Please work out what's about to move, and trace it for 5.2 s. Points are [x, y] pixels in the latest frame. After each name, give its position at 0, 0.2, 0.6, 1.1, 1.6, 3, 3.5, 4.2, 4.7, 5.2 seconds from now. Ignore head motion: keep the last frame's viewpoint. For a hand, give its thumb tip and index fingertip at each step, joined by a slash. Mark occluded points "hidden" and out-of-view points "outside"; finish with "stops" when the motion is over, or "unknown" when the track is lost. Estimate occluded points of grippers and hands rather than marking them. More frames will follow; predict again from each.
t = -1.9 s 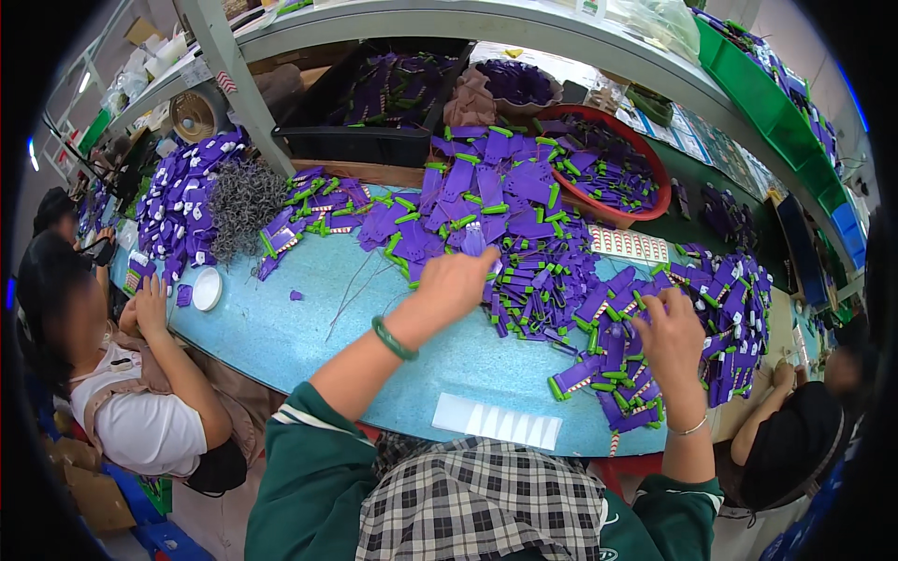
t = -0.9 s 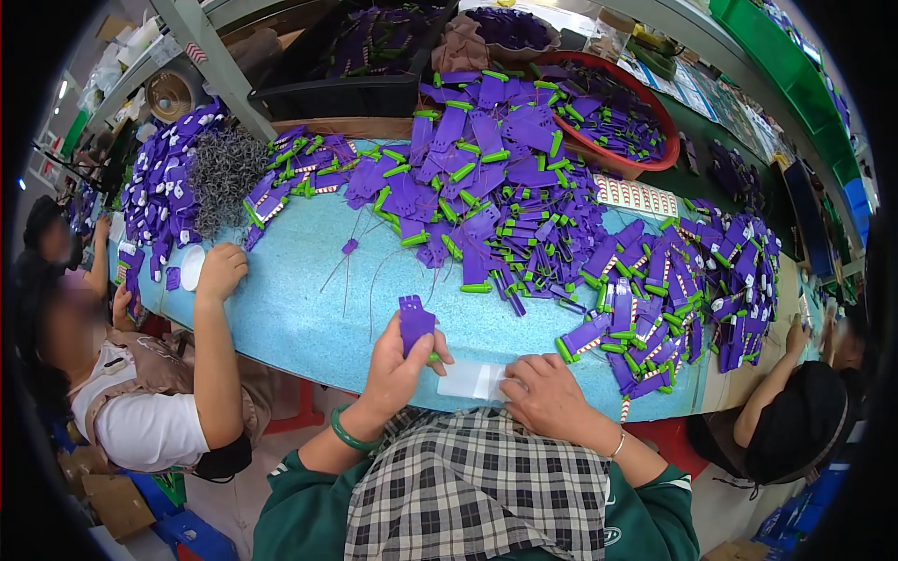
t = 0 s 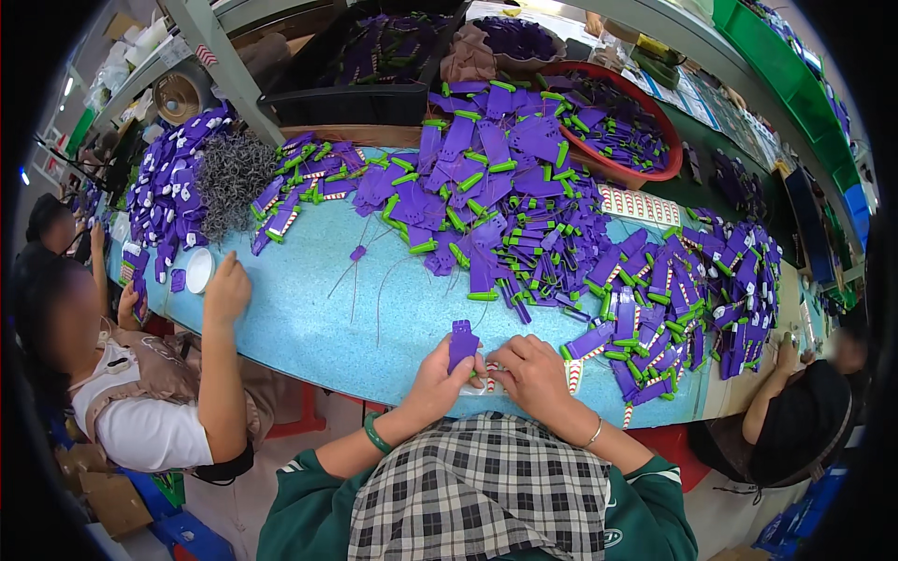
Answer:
purple toy panel with green end: [463, 349] [462, 343] [479, 349] [494, 332] [496, 335] [497, 365] [516, 390] [518, 352] [616, 296] [534, 344]
purple toy panel with green end: [481, 278] [481, 278] [481, 278] [481, 278] [481, 278] [481, 278] [481, 278] [481, 278] [489, 273] [528, 347]
white sheet of red-striped stickers: [502, 383] [501, 381] [518, 370] stops
red-and-white striped sticker: [491, 372] [489, 375] [512, 356] [517, 338] [515, 343] [515, 360] [531, 386] [534, 354] [628, 303] [550, 342]
left hand: [471, 358]/[477, 346] [472, 353]/[479, 343] [501, 362]/[498, 368] [497, 349]/[508, 320] [500, 356]/[512, 324] [491, 363]/[492, 362] [495, 385]/[502, 392] [517, 358]/[513, 352] [512, 321]/[524, 306] [516, 362]/[520, 343]
right hand: [495, 373]/[496, 363] [496, 369]/[496, 361] [525, 346]/[528, 336] [512, 355]/[518, 351] [511, 358]/[520, 355] [529, 347]/[512, 339] [506, 356]/[503, 376] [531, 378]/[527, 352] [598, 320]/[603, 298] [531, 365]/[525, 342]

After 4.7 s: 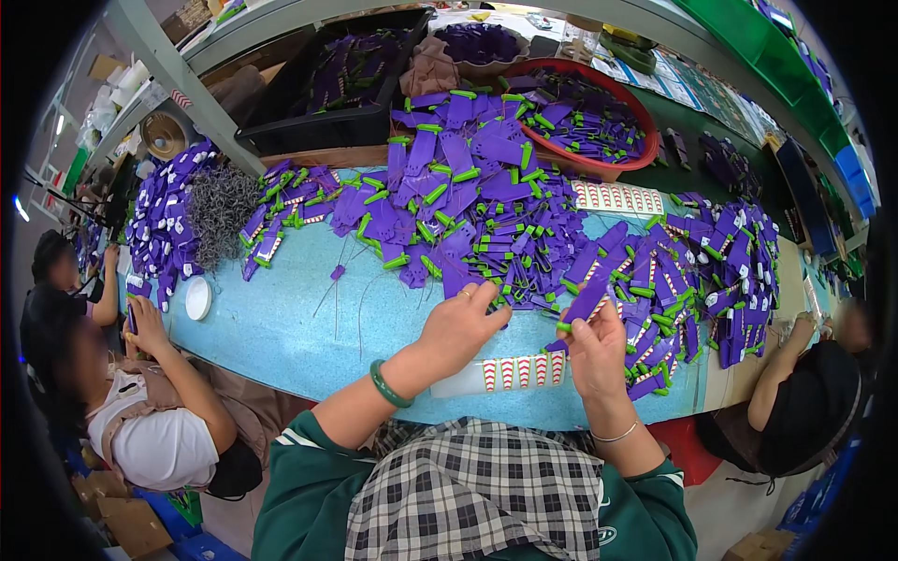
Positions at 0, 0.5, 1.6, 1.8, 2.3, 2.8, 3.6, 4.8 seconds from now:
purple toy panel with green end: [591, 295] [509, 348] [443, 358] [421, 361] [250, 362] [270, 344] [470, 371] [574, 348]
purple toy panel with green end: [460, 282] [499, 352] [446, 367] [418, 368] hidden hidden hidden hidden
red-and-white striped sticker: [603, 300] [524, 346] [461, 355] [444, 354] [278, 358] [289, 334] hidden hidden
left hand: [489, 327]/[500, 311] [490, 369]/[494, 349] [462, 364]/[461, 349] [446, 370]/[438, 356] [273, 358]/[264, 343] [271, 332]/[280, 324] [482, 369]/[484, 363] [460, 289]/[440, 265]
right hand: [573, 321]/[577, 297] [507, 370]/[499, 347] [486, 378]/[469, 342] [447, 367]/[453, 357] [349, 271]/[349, 264] [353, 337]/[339, 331] [483, 362]/[491, 349] [516, 391]/[515, 379]

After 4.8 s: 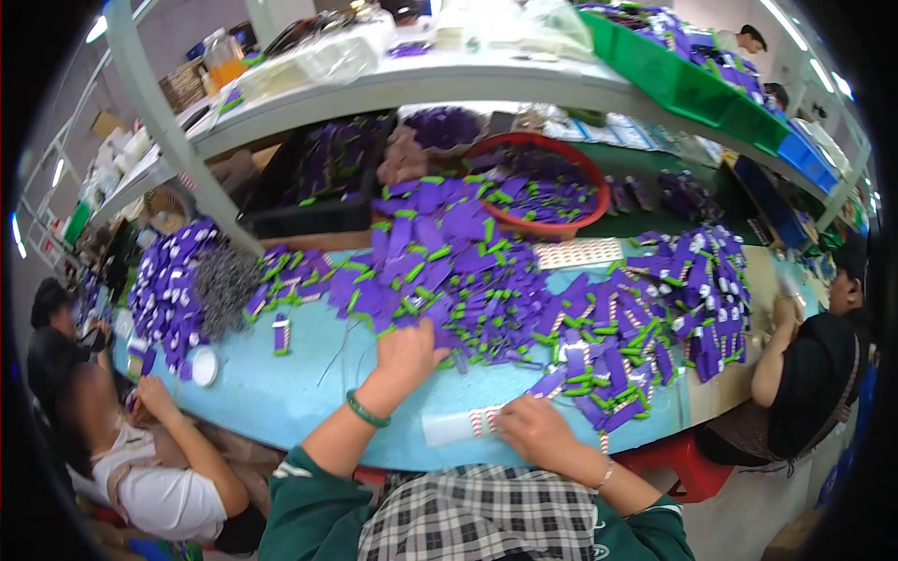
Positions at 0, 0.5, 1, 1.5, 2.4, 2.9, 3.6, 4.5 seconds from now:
purple toy panel with green end: [438, 337] [429, 333] [422, 404] [443, 414] [452, 390] [447, 387] [454, 398] [453, 413]
red-and-white striped sticker: hidden hidden hidden [467, 421] [484, 395] [477, 395] [482, 405] [474, 411]
left hand: [443, 352]/[423, 333] [432, 355]/[422, 334] [425, 408]/[431, 408] [452, 419]/[451, 415] [460, 402]/[469, 374] [459, 403]/[468, 377] [475, 418]/[482, 397] [458, 417]/[455, 408]
right hand: [502, 433]/[500, 423] [462, 429]/[466, 416] [455, 429]/[454, 422] [467, 410]/[468, 400] [483, 407]/[488, 401] [476, 407]/[483, 403] [481, 408]/[493, 408] [486, 398]/[471, 393]

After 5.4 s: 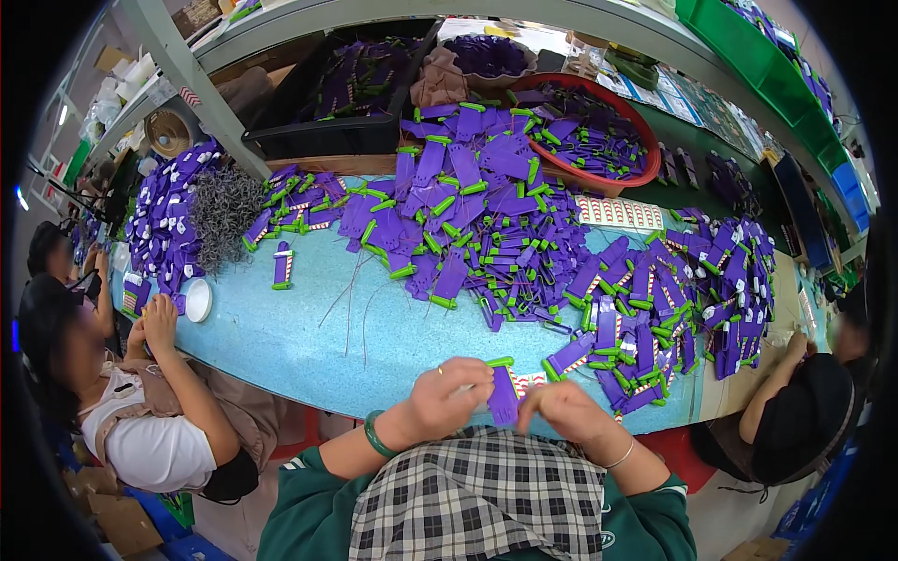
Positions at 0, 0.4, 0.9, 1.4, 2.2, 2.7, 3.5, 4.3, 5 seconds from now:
purple toy panel with green end: [502, 393] [539, 342] [519, 354] [491, 388] [358, 325] [480, 360] [571, 366] [571, 353] [571, 353]
purple toy panel with green end: [449, 282] [456, 263] [503, 347] [495, 393] hidden hidden hidden hidden hidden
purple toy panel with green end: hidden hidden [446, 279] [446, 279] [446, 279] [446, 279] [446, 279] [453, 318] [463, 367]
small purple plastic clip: hidden hidden hidden hidden [501, 311] [495, 361] hidden hidden hidden
red-and-white striped sticker: [536, 351] [551, 340] hidden hidden [377, 327] hidden hidden hidden hidden
left hand: [489, 393]/[489, 391] [472, 287]/[469, 278] [491, 360]/[496, 344] [499, 396]/[502, 388] [373, 316]/[374, 307] [486, 367]/[488, 359] [501, 340]/[489, 321] [443, 331]/[433, 313] [467, 383]/[468, 366]
right hand: [530, 400]/[520, 410] [541, 358]/[538, 336] [526, 370]/[529, 344] [513, 404]/[507, 370] [501, 325]/[506, 316] [502, 362]/[500, 353] [590, 334]/[592, 334] [495, 396]/[495, 378] [495, 387]/[493, 378]

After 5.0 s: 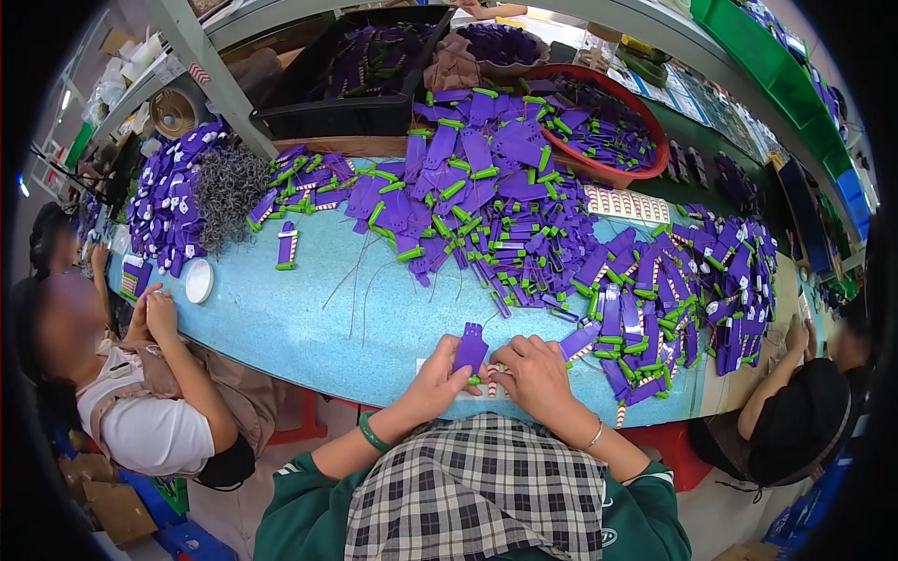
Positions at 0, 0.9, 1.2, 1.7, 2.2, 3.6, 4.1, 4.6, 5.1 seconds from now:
purple toy panel with green end: [470, 352] [477, 342] [484, 336] [487, 337] [493, 352] [503, 393] [511, 370] [534, 335] [497, 330]
red-and-white striped sticker: [492, 379] [507, 349] [507, 343] [508, 346] [516, 356] [520, 387] [528, 370] [541, 336] [505, 324]
left hand: [473, 369]/[474, 352] [490, 351]/[494, 341] [488, 352]/[501, 325] [492, 360]/[506, 331] [506, 375]/[516, 353] [482, 398]/[488, 399] [495, 373]/[497, 371] [480, 308]/[487, 299] [464, 333]/[468, 324]
right hand: [500, 375]/[499, 365] [505, 360]/[512, 352] [503, 357]/[511, 354] [503, 359]/[513, 356] [510, 363]/[523, 350] [492, 361]/[498, 378] [534, 374]/[536, 364] [531, 354]/[529, 327] [492, 342]/[482, 319]

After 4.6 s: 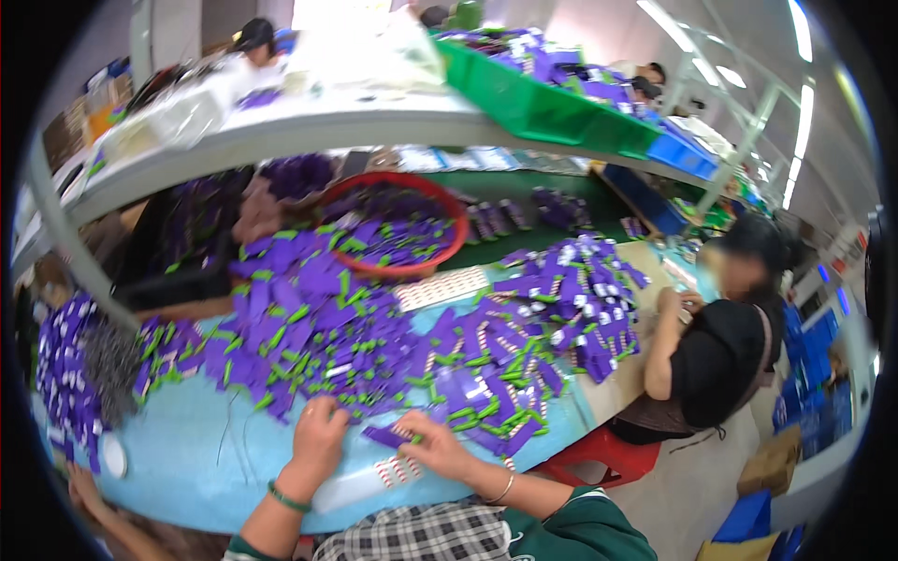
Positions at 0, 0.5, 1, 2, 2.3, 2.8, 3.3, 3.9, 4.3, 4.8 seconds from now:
purple toy panel with green end: [389, 436] [348, 441] [376, 457] [358, 479] [321, 467] [317, 449] [324, 453] [355, 446] [373, 459] [355, 447]
small purple plastic clip: hidden hidden hidden hidden hidden hidden [370, 362] [374, 448] [379, 453] [354, 435]
red-and-white striped sticker: [403, 432] [362, 435] hidden hidden [332, 462] [326, 439] hidden hidden hidden hidden
left hand: [342, 426]/[344, 417] [327, 454]/[328, 446] [350, 457]/[352, 446] [367, 482]/[355, 479] [337, 470]/[332, 466] [318, 442]/[327, 443] [330, 448]/[335, 442] [362, 450]/[369, 445] [380, 468]/[376, 462] [351, 444]/[366, 446]
right hand: [401, 449]/[388, 429] [361, 452]/[346, 435] [398, 466]/[379, 448] [382, 462]/[379, 461] [379, 368]/[381, 358] [378, 365]/[376, 357] [375, 367]/[375, 357] [383, 444]/[371, 438] [373, 455]/[375, 448] [367, 452]/[360, 421]

